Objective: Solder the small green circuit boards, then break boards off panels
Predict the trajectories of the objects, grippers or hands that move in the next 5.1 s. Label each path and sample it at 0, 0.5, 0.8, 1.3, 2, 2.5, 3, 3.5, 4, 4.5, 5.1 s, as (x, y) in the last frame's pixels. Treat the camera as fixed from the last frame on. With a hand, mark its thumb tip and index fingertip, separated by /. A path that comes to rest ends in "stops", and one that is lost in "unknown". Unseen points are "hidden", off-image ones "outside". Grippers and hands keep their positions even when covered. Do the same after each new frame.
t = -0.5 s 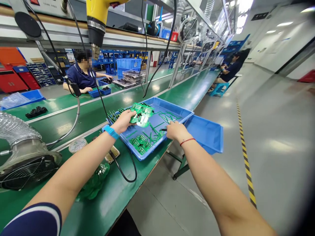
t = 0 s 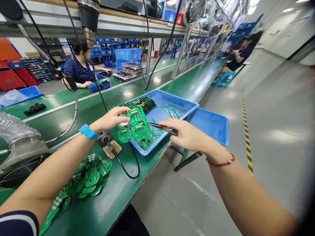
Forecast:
dark-handled pliers: (163, 128) (162, 131) (160, 140) (167, 121) (162, 126) (169, 112) (163, 116) (160, 117) (161, 115) (162, 117) (161, 121)
green circuit board panel: (134, 126) (134, 128) (133, 137) (131, 128) (137, 125) (134, 116) (146, 134) (146, 137) stops
left hand: (131, 120)/(131, 117) (132, 122)/(132, 119) (136, 123)/(132, 128) (131, 116)/(122, 121) (139, 115)/(131, 119) (134, 105)/(132, 112) (149, 128)/(142, 132) (141, 130)/(135, 130) (121, 141)/(117, 143) (148, 109)/(146, 111) (151, 96)/(147, 98)
right hand: (172, 135)/(154, 126) (172, 137)/(155, 130) (168, 149)/(152, 147) (171, 125)/(167, 123) (170, 133)/(153, 127) (173, 120)/(164, 115) (167, 121)/(164, 117) (165, 123)/(161, 116) (164, 121)/(163, 116) (165, 122)/(163, 116) (166, 126)/(163, 119)

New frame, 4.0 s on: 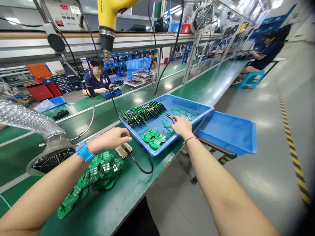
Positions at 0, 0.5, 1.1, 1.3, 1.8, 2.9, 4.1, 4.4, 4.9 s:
dark-handled pliers: (170, 118) (172, 120) (171, 123) (172, 125) (214, 116) (210, 89) (195, 90) (192, 94) (191, 92)
green circuit board panel: hidden hidden hidden hidden (163, 103) (186, 90) (196, 92) (198, 99) (181, 94)
left hand: (131, 139)/(128, 141) (157, 112)/(155, 114) (160, 101)/(156, 102) (161, 100)/(155, 101) (171, 99)/(165, 101) (186, 86)/(181, 95) (191, 88)/(181, 92) (182, 90)/(173, 97) (182, 89)/(177, 97)
right hand: (174, 124)/(172, 119) (175, 125)/(173, 119) (176, 129)/(173, 122) (179, 130)/(173, 123) (217, 120)/(207, 116) (219, 89)/(210, 93) (200, 90)/(193, 95) (197, 95)/(189, 99) (190, 92)/(185, 96)

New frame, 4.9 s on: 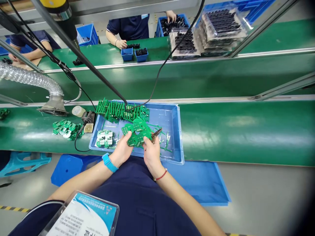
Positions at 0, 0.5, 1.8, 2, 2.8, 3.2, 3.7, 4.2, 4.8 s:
dark-handled pliers: (155, 135) (153, 136) (162, 146) (163, 148) (161, 147) (152, 154) (150, 142) (143, 136) (141, 144)
green circuit board panel: (137, 132) (132, 143) (131, 136) (134, 134) (132, 144) (129, 142) (130, 152) (131, 146) (106, 138)
left hand: (132, 131)/(135, 130) (130, 139)/(129, 136) (129, 133)/(128, 132) (131, 133)/(129, 128) (130, 141)/(129, 136) (127, 137)/(126, 135) (130, 152)/(134, 145) (120, 143)/(124, 144) (101, 137)/(98, 134)
right hand: (145, 137)/(149, 132) (145, 140)/(147, 134) (163, 152)/(157, 145) (167, 156)/(157, 143) (163, 154)/(155, 144) (150, 157)/(144, 151) (144, 147)/(144, 142) (136, 142)/(138, 139) (136, 149)/(138, 145)

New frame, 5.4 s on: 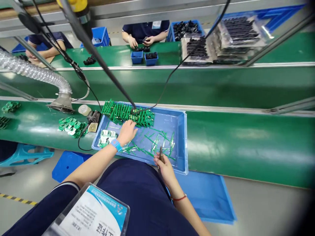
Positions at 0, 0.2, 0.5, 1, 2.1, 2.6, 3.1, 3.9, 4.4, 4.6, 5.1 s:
dark-handled pliers: (161, 156) (167, 160) (175, 165) (186, 159) (173, 156) (168, 153) (160, 142) (170, 140) (161, 144) (161, 157) (161, 160)
green circuit board panel: (148, 119) (150, 119) (155, 117) (165, 127) (156, 133) (148, 134) (150, 155) (144, 129) (138, 139) (135, 139) (136, 141)
left hand: (136, 129)/(135, 124) (148, 118)/(142, 116) (152, 118)/(150, 113) (159, 124)/(156, 121) (150, 132)/(150, 123) (143, 131)/(143, 129) (146, 153)/(150, 149) (139, 129)/(138, 126) (139, 135)/(136, 135) (137, 133)/(133, 131) (139, 136)/(135, 135)
right hand: (155, 158)/(156, 154) (160, 162)/(161, 158) (168, 166)/(168, 162) (181, 164)/(179, 153) (174, 163)/(165, 148) (167, 158)/(164, 151) (155, 149)/(152, 143) (166, 139)/(165, 136) (153, 150)/(153, 142) (162, 167)/(154, 152) (159, 164)/(152, 158)

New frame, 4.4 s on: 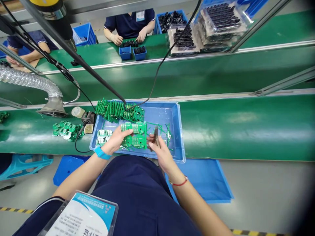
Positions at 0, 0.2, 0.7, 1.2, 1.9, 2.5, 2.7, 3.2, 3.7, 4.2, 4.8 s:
dark-handled pliers: (157, 136) (158, 150) (158, 152) (159, 151) (161, 148) (158, 146) (159, 142) (160, 142) (162, 143) (170, 151) (172, 152)
green circuit board panel: (134, 135) (130, 135) (131, 137) (135, 137) (99, 137) (126, 141) stops
green circuit board panel: hidden hidden hidden hidden hidden hidden hidden hidden hidden (142, 116) (157, 120)
green circuit board panel: hidden hidden hidden hidden hidden hidden hidden (140, 114) (148, 117) (151, 117) (151, 117)
left hand: (134, 130)/(132, 131) (131, 129)/(128, 127) (134, 131)/(131, 131) (139, 134)/(135, 129) (95, 136)/(96, 130) (132, 137)/(132, 134) (129, 139)/(131, 133) (138, 115)/(133, 111) (147, 115)/(139, 112) (147, 116)/(143, 112) (151, 120)/(149, 120)
right hand: (149, 143)/(149, 136) (159, 159)/(151, 145) (156, 156)/(150, 152) (157, 154)/(149, 149) (165, 151)/(163, 145) (162, 151)/(161, 145) (162, 147)/(162, 144) (165, 149)/(163, 142) (166, 153)/(164, 143) (172, 159)/(170, 147) (173, 159)/(171, 147)

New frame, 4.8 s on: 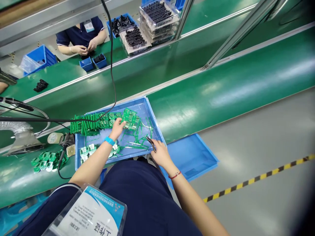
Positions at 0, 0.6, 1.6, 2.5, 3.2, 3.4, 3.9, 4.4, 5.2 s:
dark-handled pliers: (152, 144) (143, 150) (135, 154) (136, 146) (124, 137) (122, 134) (111, 138) (139, 136) (147, 138)
green circuit board panel: (130, 120) (112, 131) (90, 162) (95, 147) (101, 153) (106, 150) (100, 153) (109, 148) (109, 148)
green circuit board panel: (128, 118) (128, 118) (128, 118) (128, 118) (128, 118) (128, 118) (128, 118) (129, 117) (129, 135)
left hand: (125, 122)/(124, 123) (117, 125)/(116, 129) (112, 147)/(110, 149) (97, 151)/(94, 149) (112, 159)/(111, 157) (103, 163)/(103, 163) (97, 160)/(97, 160) (126, 124)/(124, 121) (127, 129)/(125, 128)
right hand: (154, 150)/(150, 140) (142, 151)/(134, 145) (131, 160)/(128, 159) (140, 151)/(134, 144) (120, 143)/(123, 140) (119, 138)/(121, 138) (109, 142)/(111, 138) (135, 140)/(137, 136) (149, 143)/(142, 135)

